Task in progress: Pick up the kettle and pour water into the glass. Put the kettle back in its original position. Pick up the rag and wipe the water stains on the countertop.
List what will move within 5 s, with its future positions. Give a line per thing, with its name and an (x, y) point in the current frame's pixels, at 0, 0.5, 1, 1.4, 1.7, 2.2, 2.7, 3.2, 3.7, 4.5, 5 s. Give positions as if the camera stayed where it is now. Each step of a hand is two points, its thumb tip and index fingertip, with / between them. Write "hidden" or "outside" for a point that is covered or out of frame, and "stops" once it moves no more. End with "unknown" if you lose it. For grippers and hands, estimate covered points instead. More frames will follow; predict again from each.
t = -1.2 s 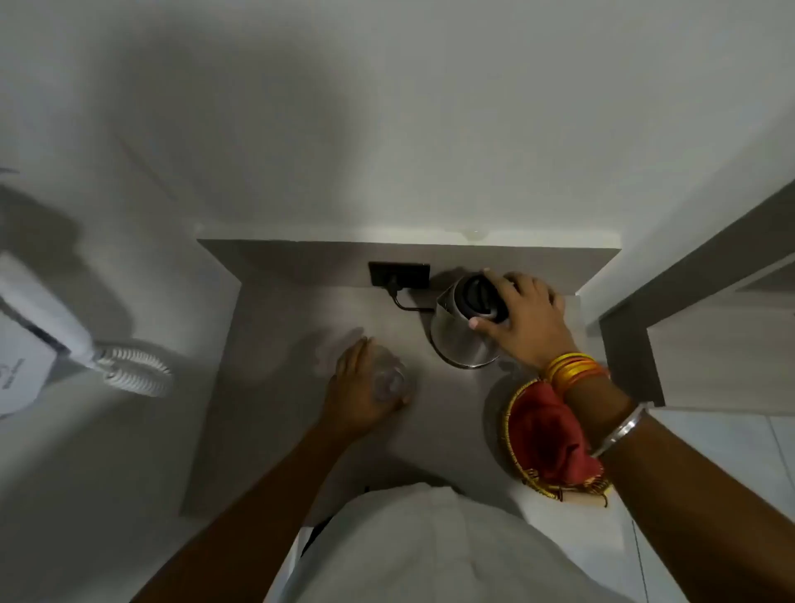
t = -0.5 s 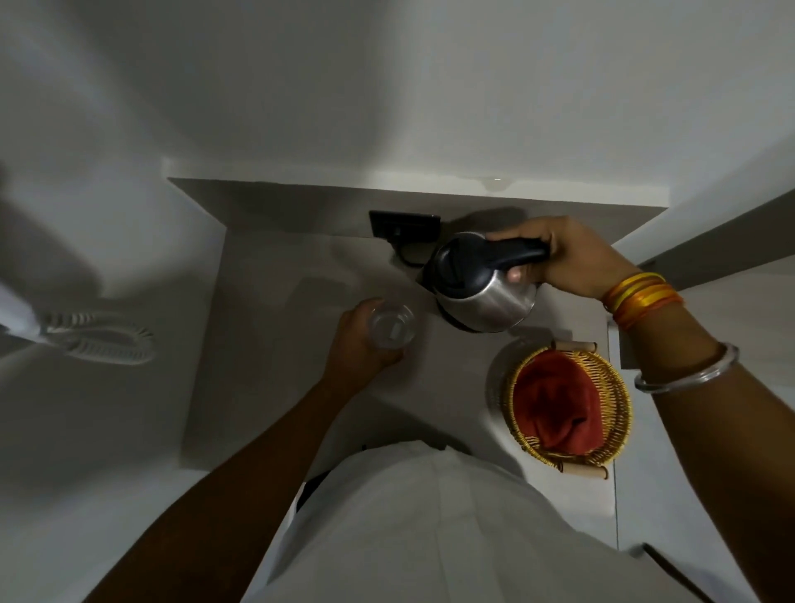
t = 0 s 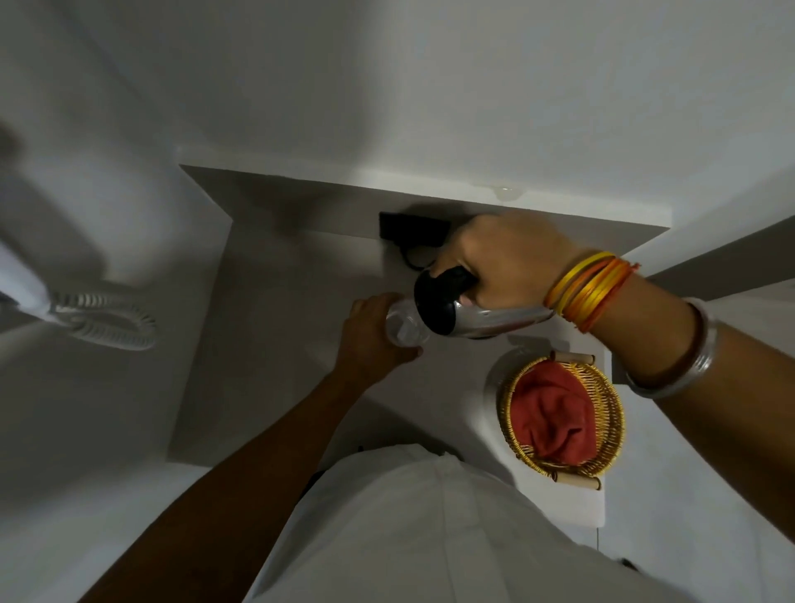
steel electric kettle with black lid and handle: (478, 311) (481, 317) (492, 331) (504, 339) (508, 346) (512, 348) (484, 308) (494, 284) (495, 282) (492, 288) (492, 288)
clear drinking glass: (405, 323) (407, 335) (408, 342) (411, 352) (412, 357) (412, 353) (409, 346) (401, 351) (399, 354) (404, 357) (396, 358)
red cloth rag: (553, 414) (553, 414) (553, 414) (553, 414) (553, 414) (553, 414) (553, 414) (553, 414) (553, 414) (536, 412) (531, 392)
left hand: (420, 354)/(394, 300) (419, 365)/(397, 314) (422, 371)/(401, 318) (424, 382)/(409, 332) (422, 386)/(409, 346) (430, 383)/(410, 342) (430, 379)/(402, 328) (421, 377)/(397, 334) (419, 384)/(400, 334) (426, 385)/(404, 337) (415, 387)/(395, 337)
right hand: (462, 286)/(436, 281) (445, 290)/(426, 281) (439, 299)/(446, 298) (438, 311)/(442, 294) (446, 317)/(454, 299) (466, 322)/(448, 298) (543, 316)/(519, 276) (551, 291)/(545, 253) (554, 294)/(547, 254) (539, 362)/(569, 348) (538, 380)/(554, 367)

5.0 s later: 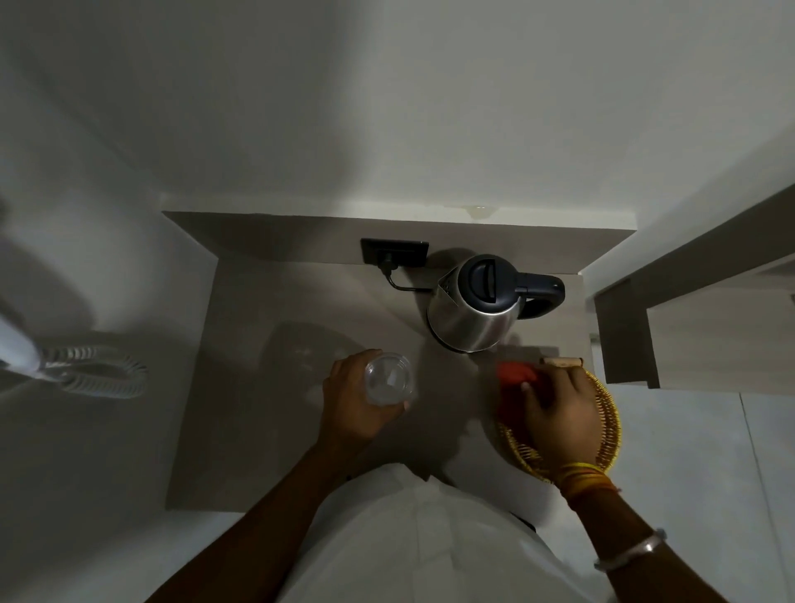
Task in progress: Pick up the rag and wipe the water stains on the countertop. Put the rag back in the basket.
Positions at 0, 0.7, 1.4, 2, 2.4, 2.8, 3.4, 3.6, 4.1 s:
clear drinking glass: (389, 379) (291, 384) (283, 364) (261, 355) (276, 359) (281, 363) (338, 367) (362, 370) (378, 365)
red cloth rag: (524, 400) (453, 378) (423, 391) (420, 383) (340, 415) (377, 343) (464, 429) (537, 401) (543, 411)
left hand: (410, 407)/(386, 359) (324, 413)/(317, 361) (316, 389)/(291, 336) (299, 376)/(265, 327) (310, 382)/(287, 334) (319, 380)/(285, 338) (365, 390)/(332, 346) (391, 392)/(363, 350) (402, 391)/(377, 347)
right hand: (530, 388)/(544, 373) (449, 383)/(472, 368) (412, 411)/(422, 376) (404, 416)/(410, 367) (332, 462)/(316, 430) (366, 354)/(361, 328) (469, 448)/(458, 416) (570, 421)/(541, 387) (527, 409)/(520, 385)

